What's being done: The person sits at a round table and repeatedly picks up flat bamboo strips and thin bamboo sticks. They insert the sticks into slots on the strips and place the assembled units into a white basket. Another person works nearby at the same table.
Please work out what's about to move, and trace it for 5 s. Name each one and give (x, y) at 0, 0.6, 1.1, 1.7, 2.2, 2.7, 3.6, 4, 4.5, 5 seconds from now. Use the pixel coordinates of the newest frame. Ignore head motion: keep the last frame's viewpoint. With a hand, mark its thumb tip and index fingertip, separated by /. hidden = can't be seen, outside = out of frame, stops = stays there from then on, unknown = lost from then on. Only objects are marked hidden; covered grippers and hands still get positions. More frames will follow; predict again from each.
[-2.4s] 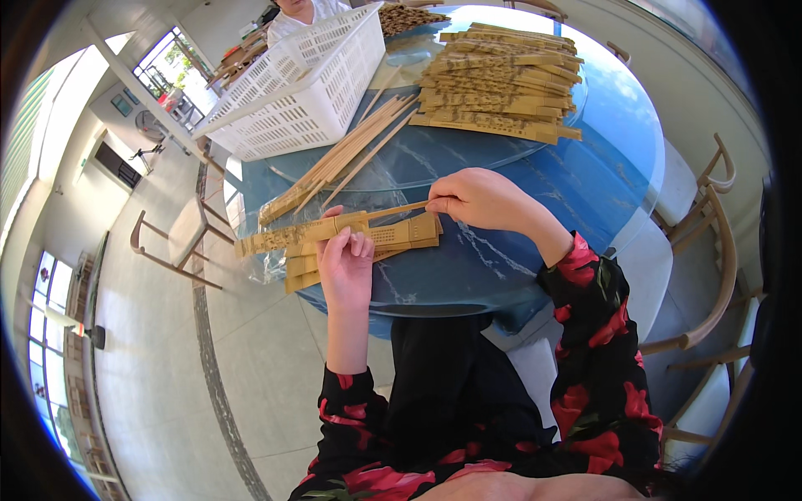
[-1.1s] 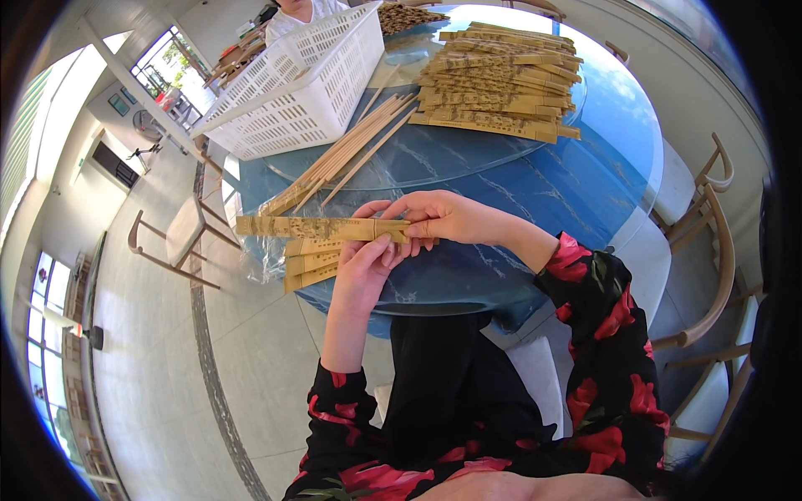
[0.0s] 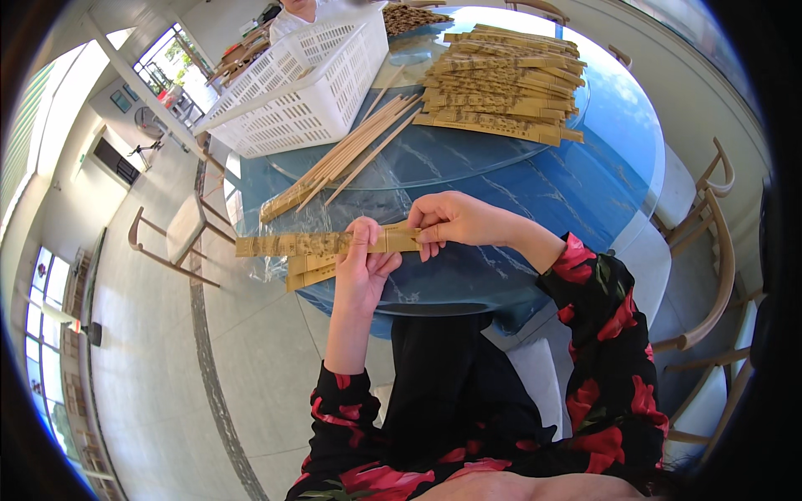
printed tan paper chopstick sleeve: (328, 243) (328, 261) (328, 260) (324, 259) (317, 264) (311, 269) (297, 269) (301, 256) (317, 250) (316, 248)
thin bamboo chopstick: (372, 155) (372, 155) (374, 167) (443, 98) (446, 164) (439, 177) (405, 195) (341, 241) stops
left hand: (355, 219)/(369, 240) (361, 215)/(371, 224) (358, 216)/(369, 228) (345, 221)/(354, 233) (316, 229)/(331, 239) (322, 229)/(336, 240) (328, 226)/(339, 229) (349, 224)/(358, 228) (329, 224)/(349, 229) (337, 224)/(356, 229)
right hand: (416, 233)/(413, 233) (410, 166)/(396, 155) (386, 171)/(379, 169) (445, 100)/(429, 85) (433, 174)/(428, 173) (426, 191)/(420, 188) (437, 174)/(445, 177) (414, 214)/(417, 215) (406, 209)/(396, 217) (404, 210)/(388, 214)

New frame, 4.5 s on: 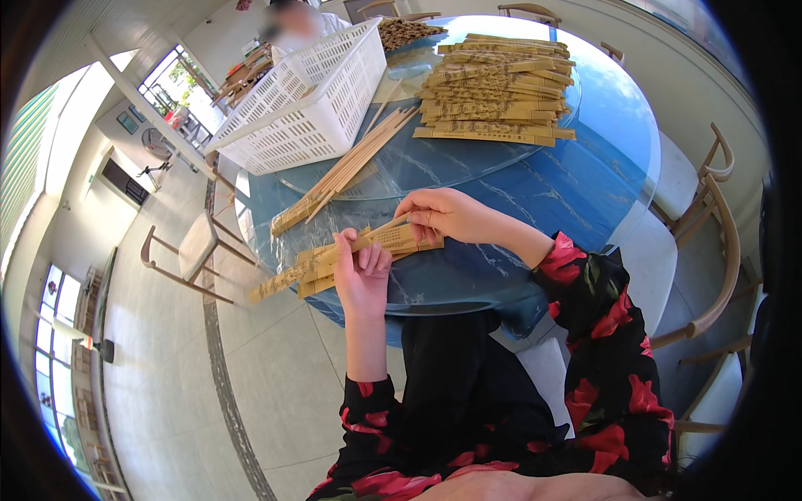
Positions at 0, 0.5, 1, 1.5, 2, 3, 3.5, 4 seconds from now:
printed tan paper chopstick sleeve: (326, 259) (324, 257) (382, 212) (391, 204) (386, 202) (389, 200) (385, 201) (404, 203)
thin bamboo chopstick: (348, 248) (350, 247) (401, 198) (407, 192) hidden hidden hidden hidden
left hand: (336, 234)/(355, 238) (344, 234)/(361, 238) (337, 237)/(350, 226) (329, 242)/(339, 236) (344, 248)/(337, 233) (348, 252)/(339, 228) (344, 252)/(335, 230) (354, 245)/(348, 222)
right hand: (408, 217)/(399, 225) (406, 218)/(391, 223) (454, 148)/(443, 150) (470, 133)/(466, 139) (457, 145)/(452, 144) (450, 146)/(452, 148) (449, 144)/(447, 153) (453, 139)/(458, 157)

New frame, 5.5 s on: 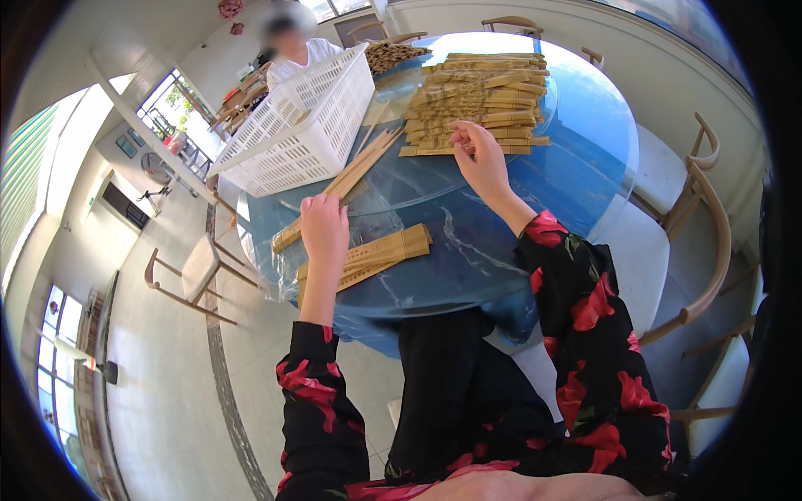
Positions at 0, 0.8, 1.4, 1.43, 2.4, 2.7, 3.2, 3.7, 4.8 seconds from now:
thin bamboo chopstick: (353, 179) (368, 200) (405, 199) (413, 195) (438, 159) (435, 159) (434, 161) (432, 163) (403, 231)
printed tan paper chopstick sleeve: (365, 252) (365, 252) (365, 252) (365, 252) (365, 252) (365, 252) (362, 252) (317, 238) (354, 249)
left hand: (340, 210)/(336, 204) (333, 240)/(330, 243) (437, 275)/(432, 271) (441, 275)/(436, 271) (359, 265)/(353, 250) (359, 264)/(354, 250) (358, 260)/(355, 251) (325, 255)/(326, 251) (387, 246)/(387, 235)
right hand: (456, 144)/(449, 125) (414, 187)/(411, 195) (407, 205)/(403, 212) (407, 206)/(404, 213) (438, 146)/(426, 173) (434, 148)/(424, 175) unknown

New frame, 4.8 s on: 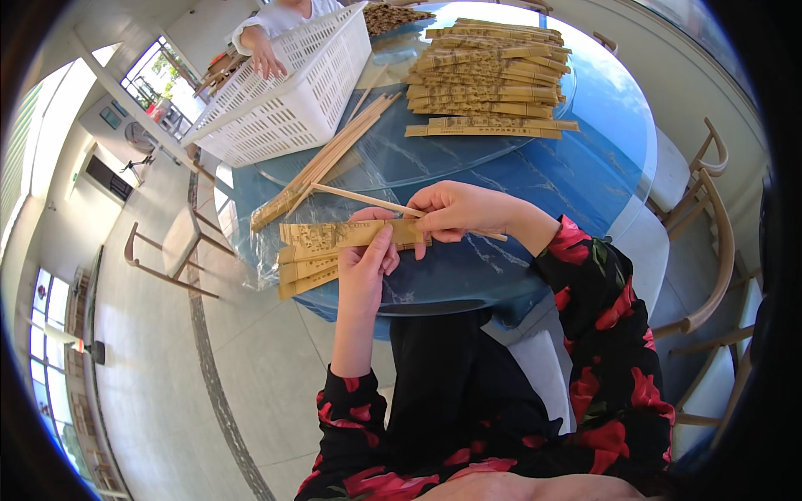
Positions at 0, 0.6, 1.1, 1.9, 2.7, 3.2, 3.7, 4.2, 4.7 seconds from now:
thin bamboo chopstick: (409, 210) (407, 210) (412, 208) (418, 212) (421, 197) (456, 191) (409, 216) (392, 215) (373, 215)
printed tan paper chopstick sleeve: (351, 233) (337, 240) (347, 251) (360, 242) (368, 236) (349, 240) (355, 242) (324, 228) (313, 233)
left hand: (387, 226)/(386, 212) (391, 229)/(390, 217) (416, 240)/(404, 213) (421, 239)/(414, 214) (413, 226)/(412, 211) (381, 220)/(382, 202) (398, 223)/(391, 201) (389, 223)/(381, 200) (350, 229)/(343, 203)
right hand: (417, 225)/(407, 233) (414, 230)/(412, 235) (411, 228)/(412, 231) (418, 229)/(420, 236) (431, 204)/(431, 218) (478, 186)/(471, 199) (464, 199)/(462, 207) (414, 218)/(410, 213) (426, 189)/(415, 193)

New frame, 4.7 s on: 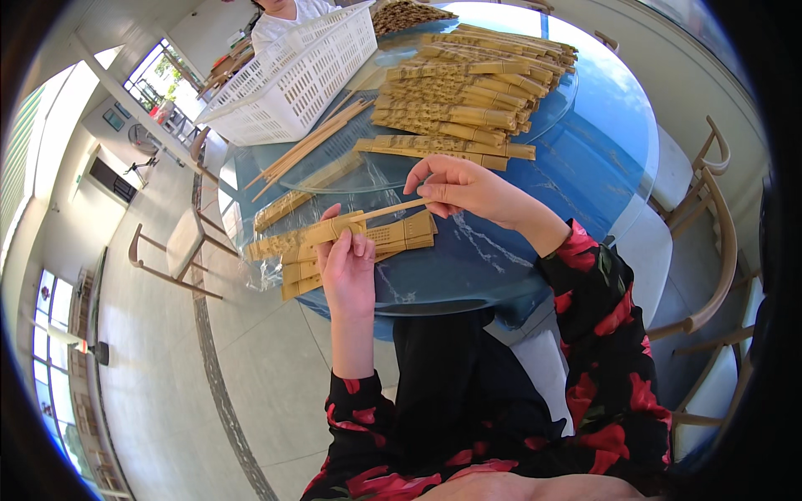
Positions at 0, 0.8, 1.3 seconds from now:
printed tan paper chopstick sleeve: (308, 235) (317, 243) (326, 243)
left hand: (345, 231)/(339, 206) (380, 232)/(375, 202) (362, 229)/(365, 211)
right hand: (418, 191)/(408, 195) (394, 220)/(396, 232) (409, 197)/(419, 217)

